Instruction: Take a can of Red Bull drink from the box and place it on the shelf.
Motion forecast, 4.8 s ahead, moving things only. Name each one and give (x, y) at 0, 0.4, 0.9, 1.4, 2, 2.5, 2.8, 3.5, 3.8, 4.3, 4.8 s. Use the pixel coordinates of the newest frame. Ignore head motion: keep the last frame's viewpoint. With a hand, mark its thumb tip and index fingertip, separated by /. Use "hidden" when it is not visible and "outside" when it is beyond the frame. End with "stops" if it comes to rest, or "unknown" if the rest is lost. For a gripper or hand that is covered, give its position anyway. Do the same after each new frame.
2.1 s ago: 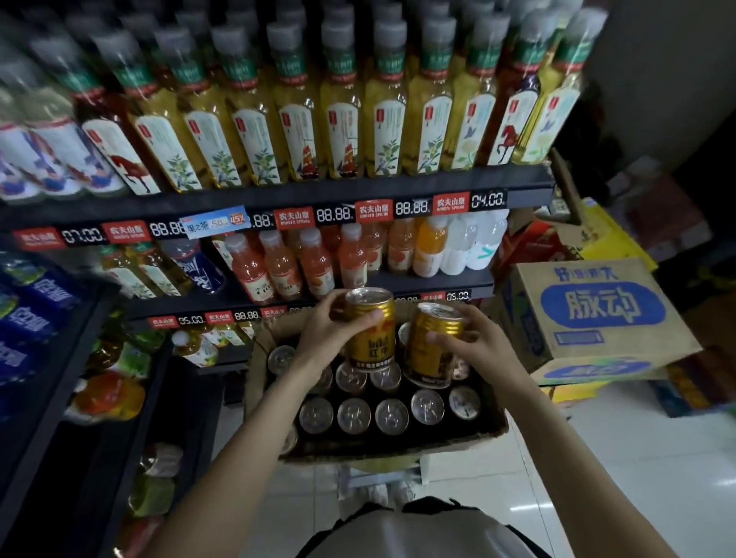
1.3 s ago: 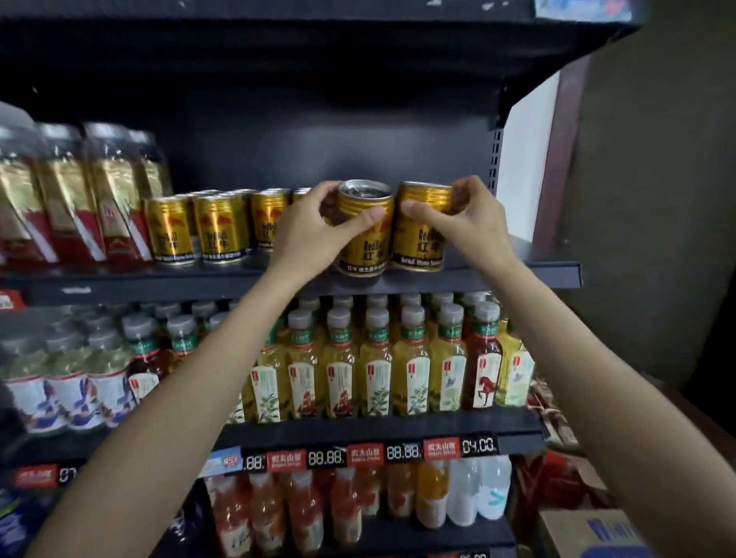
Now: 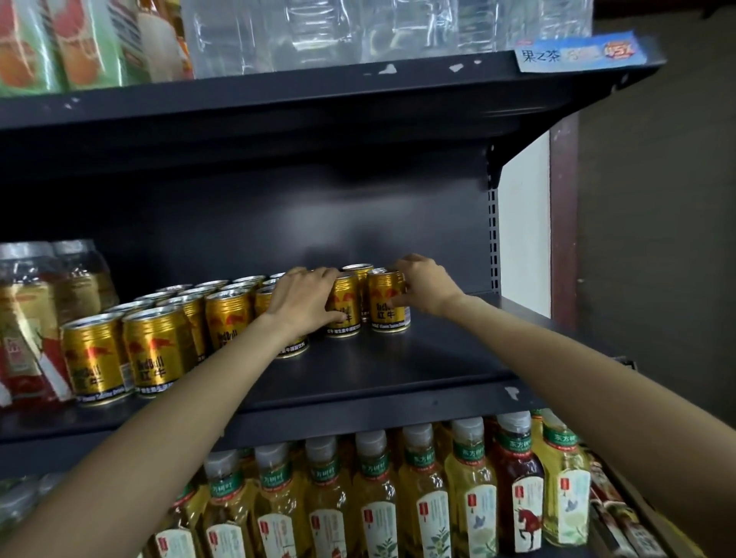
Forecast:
gold Red Bull can: (342, 304) (326, 303) (329, 301) (317, 314) (317, 314) (317, 314) (317, 314) (317, 314) (317, 314) hidden hidden
gold Red Bull can: (389, 300) (366, 299) (365, 298) (358, 309) (358, 309) (358, 309) (358, 309) (358, 309) (358, 309) hidden hidden
gold Red Bull can: hidden hidden hidden hidden outside outside outside outside outside (349, 353) (375, 312)
gold Red Bull can: hidden hidden hidden hidden outside outside outside outside outside (434, 331) (426, 305)
left hand: (351, 311)/(340, 265) (331, 307)/(319, 266) (332, 302)/(322, 253) (343, 407)/(353, 389) outside outside outside outside outside (386, 308)/(333, 289) (403, 278)/(359, 273)
right hand: (387, 302)/(389, 264) (362, 303)/(380, 276) (357, 299)/(378, 264) (408, 405)/(411, 391) outside outside outside outside outside (415, 277)/(440, 270) (400, 271)/(439, 280)

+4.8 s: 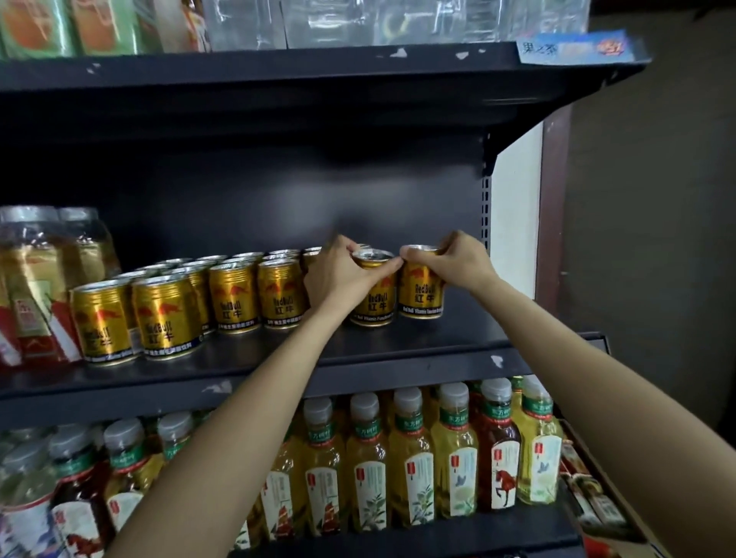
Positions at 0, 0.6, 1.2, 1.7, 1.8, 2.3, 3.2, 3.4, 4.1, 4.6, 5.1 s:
gold Red Bull can: (373, 288) (345, 291) (328, 289) (322, 290) stops
gold Red Bull can: (421, 282) (389, 286) (371, 287) stops
gold Red Bull can: outside outside outside outside outside outside outside outside outside (487, 308) (456, 269)
gold Red Bull can: outside outside outside outside outside outside outside outside outside (573, 306) (499, 261)
left hand: (400, 256)/(358, 251) (360, 293)/(346, 252) (341, 289)/(327, 244) (313, 346)/(322, 337) (283, 411)/(302, 406) outside outside outside (369, 536)/(341, 494) (519, 263)/(447, 253) (470, 233)/(426, 240)
right hand: (398, 249)/(433, 260) (373, 294)/(404, 258) (360, 300)/(382, 263) (385, 357)/(382, 337) (382, 429)/(373, 416) outside outside outside outside/(467, 532) (573, 269)/(548, 253) (491, 244)/(491, 229)

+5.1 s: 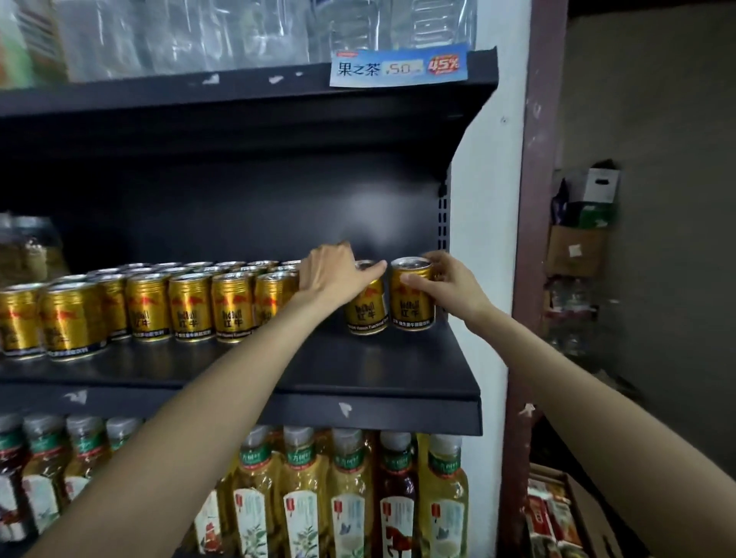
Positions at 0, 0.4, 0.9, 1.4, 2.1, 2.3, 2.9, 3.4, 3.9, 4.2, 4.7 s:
gold Red Bull can: (366, 298) (366, 300) (359, 287) (340, 288) (326, 282) stops
gold Red Bull can: (412, 293) (409, 299) (393, 287) (369, 287) stops
gold Red Bull can: outside outside outside outside outside outside outside outside outside outside (185, 411)
gold Red Bull can: outside outside outside outside outside outside outside outside outside outside (315, 429)
left hand: (386, 260)/(346, 264) (389, 306)/(376, 259) (358, 296)/(359, 260) (332, 295)/(341, 261) (280, 362)/(292, 350) (194, 478)/(214, 461) outside outside outside outside (204, 382)/(208, 339)
right hand: (401, 275)/(419, 256) (403, 304)/(411, 255) (388, 292)/(388, 263) (365, 293)/(367, 261) (342, 354)/(349, 352) (289, 486)/(296, 488) outside outside outside outside (280, 384)/(340, 360)

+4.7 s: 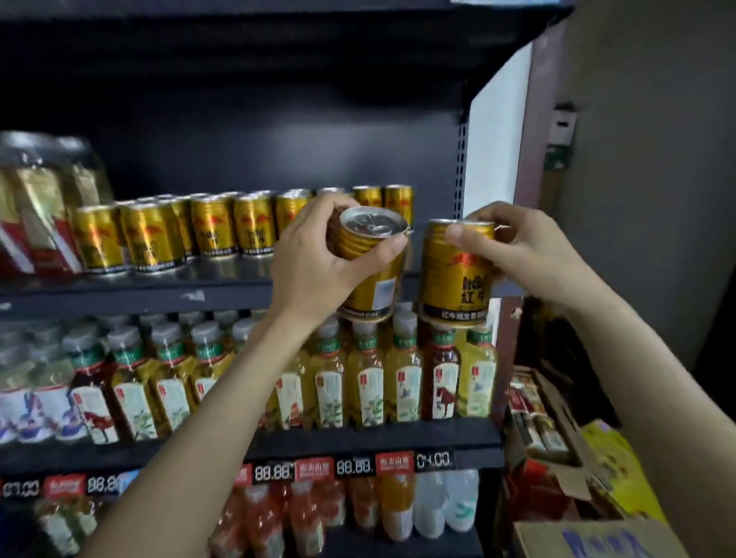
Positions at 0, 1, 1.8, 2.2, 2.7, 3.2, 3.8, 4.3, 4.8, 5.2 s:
gold Red Bull can: (370, 262) (415, 225) (376, 213) stops
gold Red Bull can: (457, 273) (460, 223) (405, 215) (404, 216) (405, 207) stops
gold Red Bull can: hidden hidden hidden hidden hidden hidden outside outside outside (281, 438)
gold Red Bull can: outside outside outside outside outside outside outside outside outside (407, 442)
left hand: (399, 234)/(362, 219) (419, 240)/(414, 190) (375, 222)/(373, 183) (376, 223)/(372, 185) (398, 226)/(400, 219) outside outside outside outside (292, 412)/(289, 382)
right hand: (452, 232)/(457, 232) (458, 231)/(468, 187) (395, 223)/(415, 191) (399, 224)/(412, 195) (424, 225)/(425, 204) outside outside outside outside (408, 412)/(408, 396)

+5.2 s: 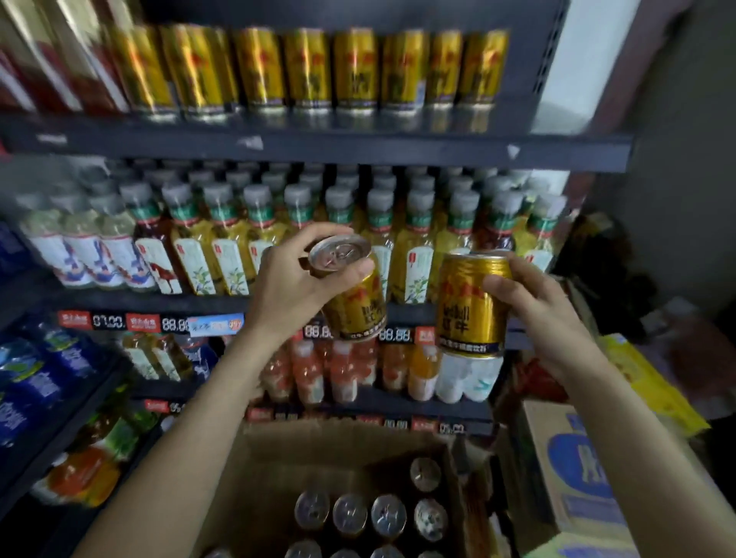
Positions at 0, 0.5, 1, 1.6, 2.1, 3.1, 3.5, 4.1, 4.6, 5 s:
gold Red Bull can: (348, 288) (469, 69) (472, 88) (451, 81) (448, 82) stops
gold Red Bull can: (473, 304) (580, 55) (532, 81) (509, 79) (499, 78) (494, 84) stops
left hand: (368, 259)/(359, 236) (525, 19)/outside (516, 46)/(479, 30) (453, 79)/(463, 33) (449, 77)/(459, 31) (398, 130)/(407, 123) (286, 378)/(291, 361) outside/(271, 521) (375, 522)/(375, 481) (419, 492)/(418, 454)
right hand: (475, 278)/(480, 261) (586, 35)/outside (542, 52)/(535, 37) (498, 80)/(523, 42) (489, 80)/(516, 42) (510, 112)/(510, 88) (378, 366)/(378, 360) (350, 551)/(348, 517) (423, 525)/(434, 493) (430, 546)/(430, 526)

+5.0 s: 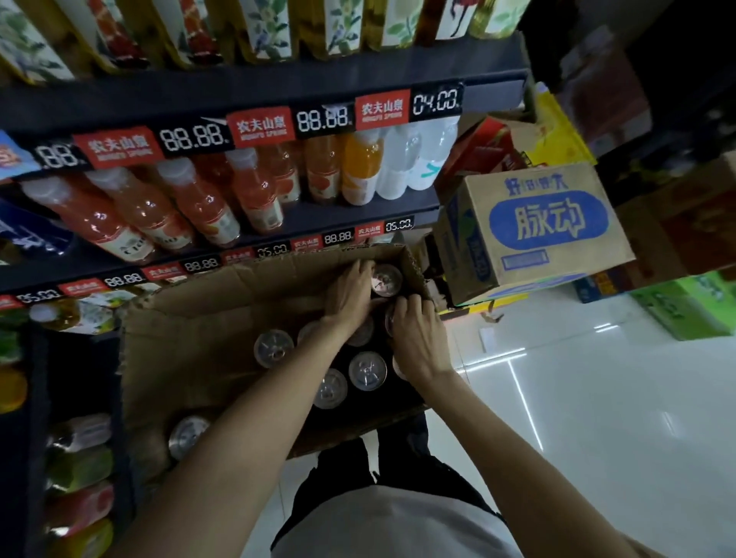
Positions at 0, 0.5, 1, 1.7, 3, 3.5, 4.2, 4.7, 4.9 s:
gold Red Bull can: (385, 281) (353, 265) hidden hidden hidden hidden hidden hidden hidden
gold Red Bull can: (397, 320) (442, 293) outside hidden outside outside hidden hidden hidden
left hand: (381, 296)/(371, 262) (371, 280)/(337, 246) unknown
right hand: (404, 340)/(402, 325) (430, 314)/(446, 263) outside unknown

